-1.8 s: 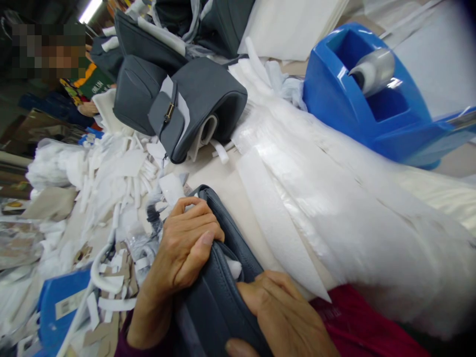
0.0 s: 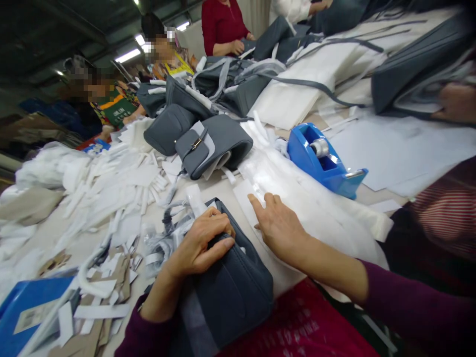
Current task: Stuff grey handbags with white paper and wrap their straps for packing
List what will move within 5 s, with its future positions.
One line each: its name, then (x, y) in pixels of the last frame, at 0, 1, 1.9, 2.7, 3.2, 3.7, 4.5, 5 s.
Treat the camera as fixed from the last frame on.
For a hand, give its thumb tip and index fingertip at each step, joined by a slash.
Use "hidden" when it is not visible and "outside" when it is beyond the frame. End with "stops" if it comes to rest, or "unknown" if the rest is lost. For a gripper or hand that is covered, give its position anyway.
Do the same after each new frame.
grey handbag with wrapped handle and white band: (219, 283) (221, 280) (220, 284) (218, 284) (218, 280) (218, 282) (214, 299) outside
white foam padding strip: (251, 208) (271, 261) (264, 252) (242, 237) (255, 246) hidden hidden hidden
left hand: (234, 241)/(235, 245) (231, 242)/(227, 247) (237, 240)/(242, 241) (237, 235)/(236, 242) (239, 242)/(240, 244) (237, 232)/(240, 239) (241, 232)/(236, 242) unknown
right hand: (263, 218)/(251, 200) (245, 238)/(228, 222) (279, 258)/(267, 269) (246, 253)/(245, 247) (262, 258)/(252, 249) (253, 264)/(253, 266) (239, 274)/(243, 266) outside

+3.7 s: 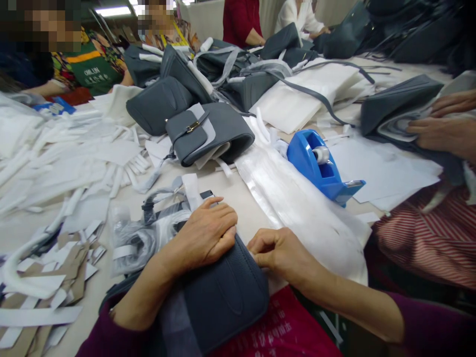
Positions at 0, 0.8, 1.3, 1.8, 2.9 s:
grey handbag with wrapped handle and white band: (208, 283) (201, 302) hidden hidden (123, 331)
right hand: (248, 264)/(249, 266) (234, 275)/(236, 266) unknown

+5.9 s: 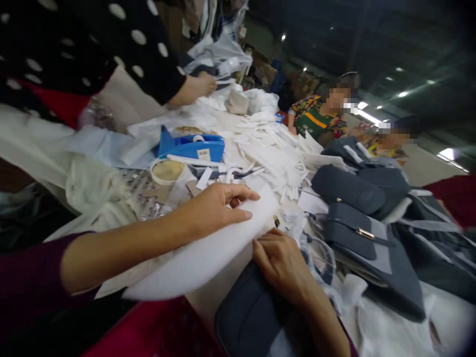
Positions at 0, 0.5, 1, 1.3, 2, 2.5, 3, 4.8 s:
grey handbag with wrapped handle and white band: (268, 317) (250, 290) (252, 318) (250, 325) (252, 313) (260, 313) (276, 313) (309, 127)
white foam padding strip: (205, 256) (199, 302) (218, 300) (211, 286) (236, 265) (227, 258) hidden hidden
left hand: (249, 215)/(259, 199) (231, 261)/(247, 239) (257, 258)/(264, 246) (198, 269)/(231, 261) (235, 277)/(232, 271) (244, 284)/(245, 251) (253, 294)/(256, 253) (301, 101)/(287, 109)
right hand: (254, 243)/(262, 269) (261, 252)/(258, 269) (247, 252)/(255, 274) (240, 249)/(254, 270) (244, 248)/(246, 255) (241, 251)/(253, 273) (374, 247)/(361, 231) (345, 129)/(334, 140)

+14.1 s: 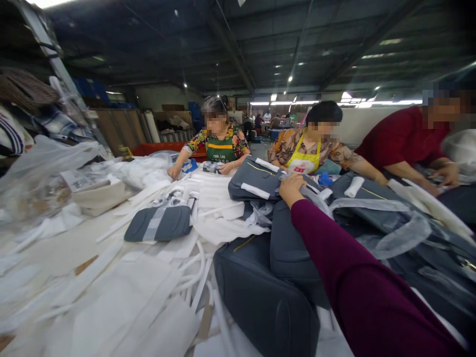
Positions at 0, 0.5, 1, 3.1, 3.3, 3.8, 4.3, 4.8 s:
grey handbag with gold zipper and loose straps: (257, 182) (261, 175) hidden hidden hidden hidden outside outside
long white foam strip: hidden hidden hidden hidden hidden hidden (201, 239) (229, 233)
right hand: (281, 182)/(285, 178) (290, 158)/(290, 157) unknown

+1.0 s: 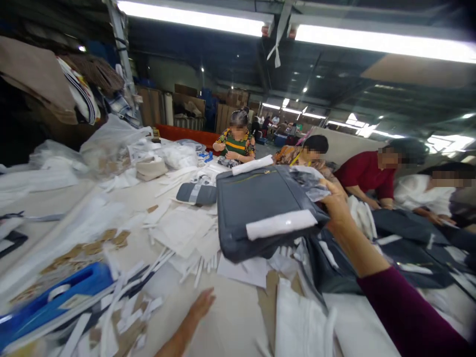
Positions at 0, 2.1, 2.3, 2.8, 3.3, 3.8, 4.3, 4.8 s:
grey handbag with gold zipper and loose straps: hidden (217, 318) (214, 335) (216, 313) (221, 301) (224, 301) (220, 314) (220, 314)
long white foam strip: hidden hidden hidden hidden (234, 202) (246, 203) (246, 203) (261, 198)
left hand: (207, 296)/(214, 291) (220, 262)/(215, 250) (234, 263)/(234, 258) (242, 268)/(248, 271) (228, 229)/(228, 228) (238, 208)/(236, 206) (237, 206)/(237, 208) (236, 201)/(242, 197)

